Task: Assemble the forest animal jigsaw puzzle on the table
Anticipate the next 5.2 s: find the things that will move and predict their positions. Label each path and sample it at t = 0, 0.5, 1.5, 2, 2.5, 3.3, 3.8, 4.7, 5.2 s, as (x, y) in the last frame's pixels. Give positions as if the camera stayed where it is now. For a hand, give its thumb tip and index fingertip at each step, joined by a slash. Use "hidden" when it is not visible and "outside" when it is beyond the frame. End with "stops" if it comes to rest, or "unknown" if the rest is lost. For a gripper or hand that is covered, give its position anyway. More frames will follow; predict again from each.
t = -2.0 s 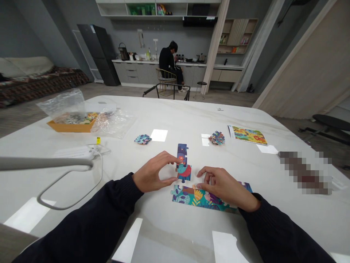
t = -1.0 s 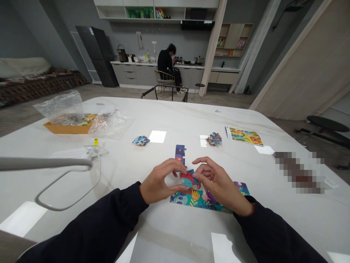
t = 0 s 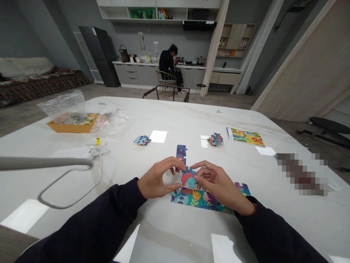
red and teal puzzle piece: (189, 180) (189, 181) (180, 180) (180, 180) (180, 175) (182, 173) (181, 172) stops
left hand: (183, 186)/(187, 171) (183, 188)/(187, 173) (175, 186)/(183, 181) (175, 184)/(184, 181) (175, 179)/(182, 175) (176, 178)/(182, 175) (176, 174)/(180, 171) (142, 144)/(139, 140) (141, 144)/(139, 140)
right hand: (192, 176)/(192, 170) (192, 178)/(189, 169) (189, 194)/(182, 171) (188, 194)/(182, 170) (189, 191)/(186, 165) unknown

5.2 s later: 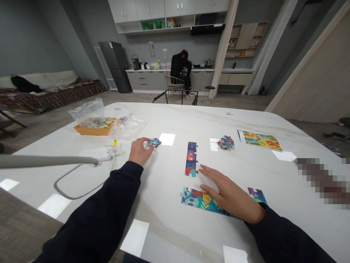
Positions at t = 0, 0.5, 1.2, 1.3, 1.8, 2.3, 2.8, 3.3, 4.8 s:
light teal leaf puzzle piece: (150, 143) (149, 144) (208, 178) (207, 179) (202, 175) (203, 174) (205, 174) (202, 180) (180, 192)
left hand: (153, 146)/(151, 142) (152, 146)/(151, 144) (208, 194)/(206, 178) (205, 190)/(206, 178) (198, 182)/(202, 170) (198, 180)/(201, 168) (193, 170)/(197, 162) (193, 185)/(196, 175) (174, 202)/(180, 196)
right hand: (203, 187)/(198, 170) (203, 187)/(198, 170) (205, 171)/(205, 167) (205, 172)/(206, 166) (208, 170)/(206, 164) (208, 168)/(206, 168) (206, 170)/(210, 169) (202, 176)/(206, 176) (194, 202)/(187, 194)

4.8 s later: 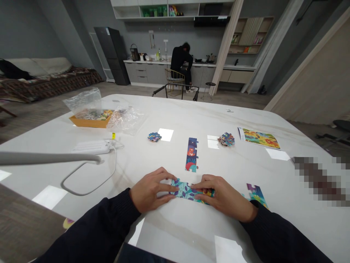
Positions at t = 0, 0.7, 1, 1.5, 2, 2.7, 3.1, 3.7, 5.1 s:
red and teal puzzle piece: (191, 167) (191, 167) (190, 166) (180, 166) stops
purple puzzle section with orange animal: (192, 150) (192, 150) (192, 149) (184, 149) (181, 146) stops
blue puzzle piece with small yellow streak: hidden hidden hidden (153, 137) (153, 137) (151, 137) (202, 158) (210, 149) (211, 147)
left hand: (175, 196)/(181, 191) (170, 153)/(173, 152) (160, 139)/(162, 136) (155, 139)/(157, 135) (155, 140)/(153, 138) (154, 140)/(151, 134) (200, 170)/(203, 154) (186, 157)/(191, 146) (182, 153)/(187, 145)
right hand: (194, 196)/(188, 189) (205, 172)/(195, 165) (190, 169)/(186, 151) (180, 168)/(178, 150) (181, 159)/(181, 143) (199, 163)/(198, 164) (203, 157)/(207, 155) (211, 150)/(214, 146) (208, 160)/(205, 155)

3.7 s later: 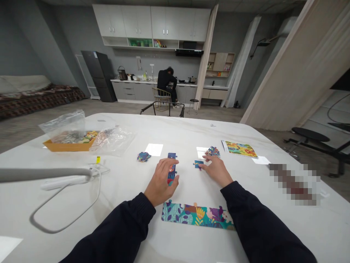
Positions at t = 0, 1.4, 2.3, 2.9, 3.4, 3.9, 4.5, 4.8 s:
blue puzzle piece with small yellow streak: (199, 164) (199, 163) (202, 158) stops
dark blue corner puzzle piece: (144, 156) (144, 156) (142, 157) (180, 169) (230, 159) (227, 159) stops
left hand: (176, 176)/(180, 164) (172, 173)/(176, 164) (147, 159)/(142, 154) (186, 177)/(180, 163) (187, 181)/(189, 164) (181, 174)/(182, 161) (145, 160)/(140, 154) (145, 160)/(139, 151)
right hand: (200, 165)/(202, 160) (198, 176)/(195, 171) (198, 172)/(196, 162) (195, 168)/(192, 165) (230, 158)/(229, 156) (226, 163)/(227, 153) (229, 161)/(230, 153) (230, 160)/(231, 154)

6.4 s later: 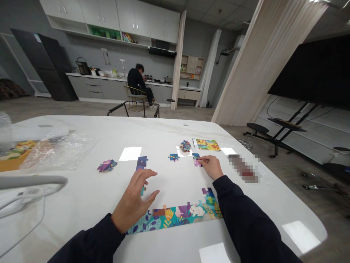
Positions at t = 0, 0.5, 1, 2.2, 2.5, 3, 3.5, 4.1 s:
magenta and purple puzzle piece: (107, 166) (107, 166) (107, 166) (116, 163) (161, 190) (206, 172) (203, 173) (202, 172)
left hand: (154, 188)/(157, 176) (145, 177)/(145, 167) (104, 169)/(99, 157) (124, 169)/(116, 156) (169, 195)/(164, 180) (156, 187)/(155, 172) stops
right hand: (199, 160)/(198, 160) (196, 161)/(194, 158) (197, 161)/(197, 155) (196, 154)/(196, 152) (158, 184)/(163, 181) (203, 170)/(206, 168) (200, 170)/(206, 170) (199, 170)/(205, 170)

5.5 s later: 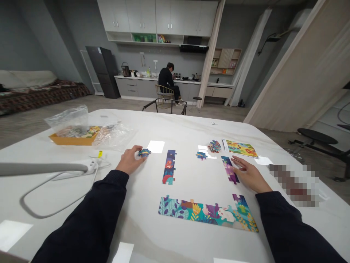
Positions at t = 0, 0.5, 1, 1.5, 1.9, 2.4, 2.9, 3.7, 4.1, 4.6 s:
blue puzzle piece with small yellow streak: (201, 156) (201, 156) (201, 156) (201, 156) (202, 156) (202, 156) (198, 155) (192, 154) stops
blue puzzle piece with yellow stripes: (144, 152) (144, 152) (200, 177) (210, 175) (217, 159) (216, 159) (215, 159) (201, 154) stops
left hand: (145, 157)/(143, 149) (145, 157)/(142, 146) (202, 187)/(201, 173) (209, 181)/(212, 171) (216, 163)/(218, 157) (205, 162)/(206, 151) (215, 165)/(215, 154) (194, 158)/(196, 153) (191, 154)/(196, 151) (193, 153)/(197, 154)

